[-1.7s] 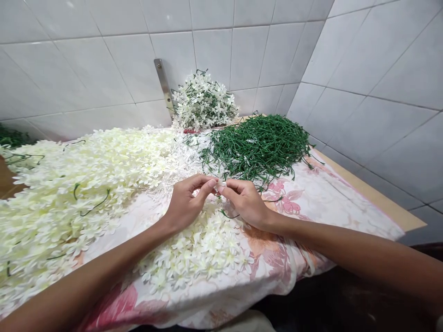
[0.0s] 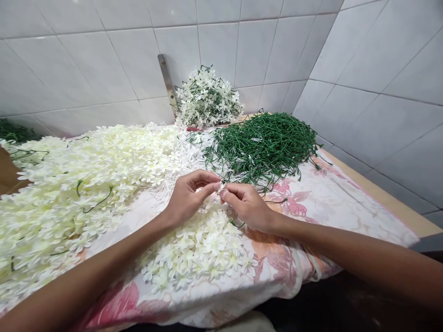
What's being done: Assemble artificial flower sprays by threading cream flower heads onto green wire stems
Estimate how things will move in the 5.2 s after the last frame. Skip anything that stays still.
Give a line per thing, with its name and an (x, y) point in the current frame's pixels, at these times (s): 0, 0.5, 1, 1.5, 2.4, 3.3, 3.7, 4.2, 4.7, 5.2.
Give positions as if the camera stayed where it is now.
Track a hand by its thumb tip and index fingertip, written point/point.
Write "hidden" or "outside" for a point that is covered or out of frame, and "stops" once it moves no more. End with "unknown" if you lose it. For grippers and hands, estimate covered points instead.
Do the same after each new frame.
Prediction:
green wire stem with cream flowers: (223, 185) (224, 192) (226, 190) (233, 185) (227, 189) (234, 194) (231, 199) (231, 200) (227, 205) (229, 204)
left hand: (222, 185)/(219, 181) (226, 196)/(221, 191) (220, 186)/(218, 185) (204, 184)/(208, 181) (201, 199)/(202, 198) (199, 196)/(206, 193) (201, 198)/(208, 188) (204, 202)/(207, 191) (203, 205)/(201, 202) (201, 206)/(199, 202)
right hand: (219, 192)/(226, 205) (220, 194)/(231, 206) (219, 192)/(222, 196) (223, 196)/(224, 175) (219, 201)/(221, 185) (216, 198)/(217, 201) (214, 200)/(214, 205) (213, 202)/(213, 208) (217, 205)/(213, 212) (214, 204)/(211, 211)

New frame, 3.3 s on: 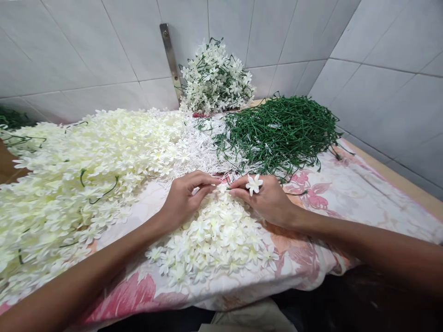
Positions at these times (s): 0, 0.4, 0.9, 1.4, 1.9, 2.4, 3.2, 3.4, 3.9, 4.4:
green wire stem with cream flowers: (252, 185) (249, 191) (249, 192) (246, 197) (248, 196) (251, 191) (251, 179) (312, 161) (278, 83) (238, 41)
left hand: (214, 187)/(221, 184) (217, 189)/(224, 179) (219, 193)/(222, 182) (218, 197)/(217, 193) (216, 198)/(215, 194) (213, 183)/(210, 185) (234, 9)/(224, 15) (246, 24)/(240, 21) (242, 8)/(228, 8) (223, 33)/(224, 1)
right hand: (232, 190)/(232, 193) (231, 192)/(229, 196) (230, 194)/(228, 199) (233, 196)/(229, 204) (231, 196)/(228, 203) (230, 191)/(225, 185) (244, 181)/(238, 168) (287, 151)/(283, 136) (258, 82)/(254, 121) (255, 27)/(239, 68)

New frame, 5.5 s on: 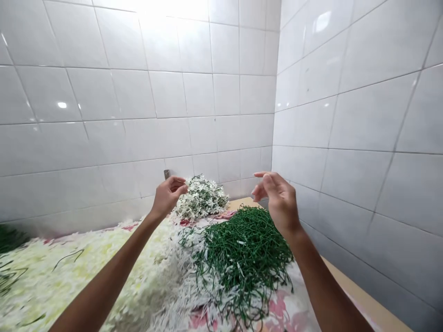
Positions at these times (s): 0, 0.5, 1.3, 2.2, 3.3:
green wire stem: hidden hidden (227, 217) (215, 216) (197, 241)
left hand: (189, 185)/(185, 182) (189, 175)/(191, 174) (204, 216)/(204, 217) (170, 285)/(170, 287) (169, 271)/(173, 264)
right hand: (264, 175)/(253, 177) (283, 173)/(270, 180) (228, 216)/(231, 219) (211, 210)/(217, 208) (195, 243)/(196, 251)

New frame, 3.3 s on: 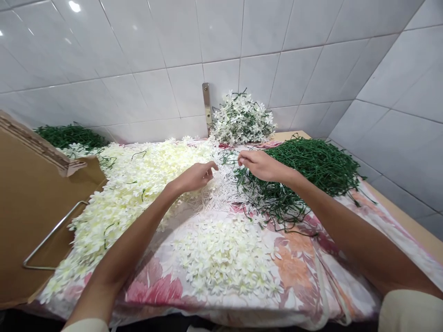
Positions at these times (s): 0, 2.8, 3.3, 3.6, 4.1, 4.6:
green wire stem: (242, 159) hidden (214, 157) (224, 167) (241, 195) (237, 145)
right hand: (240, 160)/(240, 167) outside outside unknown

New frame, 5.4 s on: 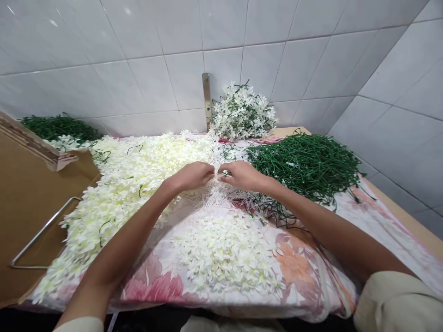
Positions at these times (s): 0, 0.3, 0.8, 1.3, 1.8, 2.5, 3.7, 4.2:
green wire stem: (225, 172) (229, 160) (234, 146) (233, 151) (231, 154) (229, 150) (226, 150) (227, 156)
left hand: (212, 176)/(209, 180) (211, 171)/(208, 175) (214, 161)/(210, 166) (215, 160)/(213, 165) (219, 159)/(215, 165) (222, 158)/(216, 150) (219, 151)/(215, 145) (218, 148)/(214, 148)
right hand: (221, 179)/(219, 176) (225, 162)/(226, 167) (227, 147)/(230, 157) (221, 155)/(225, 159) (221, 156)/(224, 161) (219, 152)/(222, 161) (226, 150)/(223, 165) (223, 156)/(224, 168)

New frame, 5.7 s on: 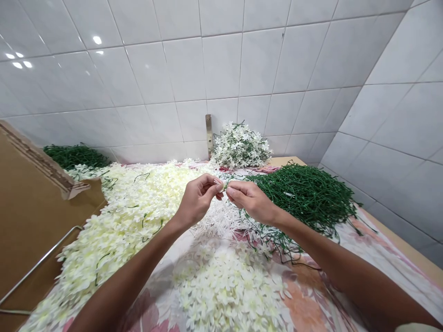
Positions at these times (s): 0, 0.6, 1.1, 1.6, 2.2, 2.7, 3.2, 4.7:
green wire stem: (226, 186) (225, 187) (224, 188) (241, 178) (237, 227) (237, 223) (243, 184) (240, 181)
left hand: (227, 186)/(223, 188) (227, 189)/(223, 189) (229, 189)/(221, 190) (224, 184)/(222, 184) (223, 208)/(214, 211) (218, 199)/(215, 193) (226, 200)/(221, 189) (222, 185)/(217, 182)
right hand: (226, 189)/(235, 203) (224, 190)/(235, 203) (224, 191)/(229, 203) (235, 180)/(236, 189) (247, 239)/(237, 236) (242, 233)/(244, 232) (238, 191)/(249, 190) (231, 186)/(241, 186)

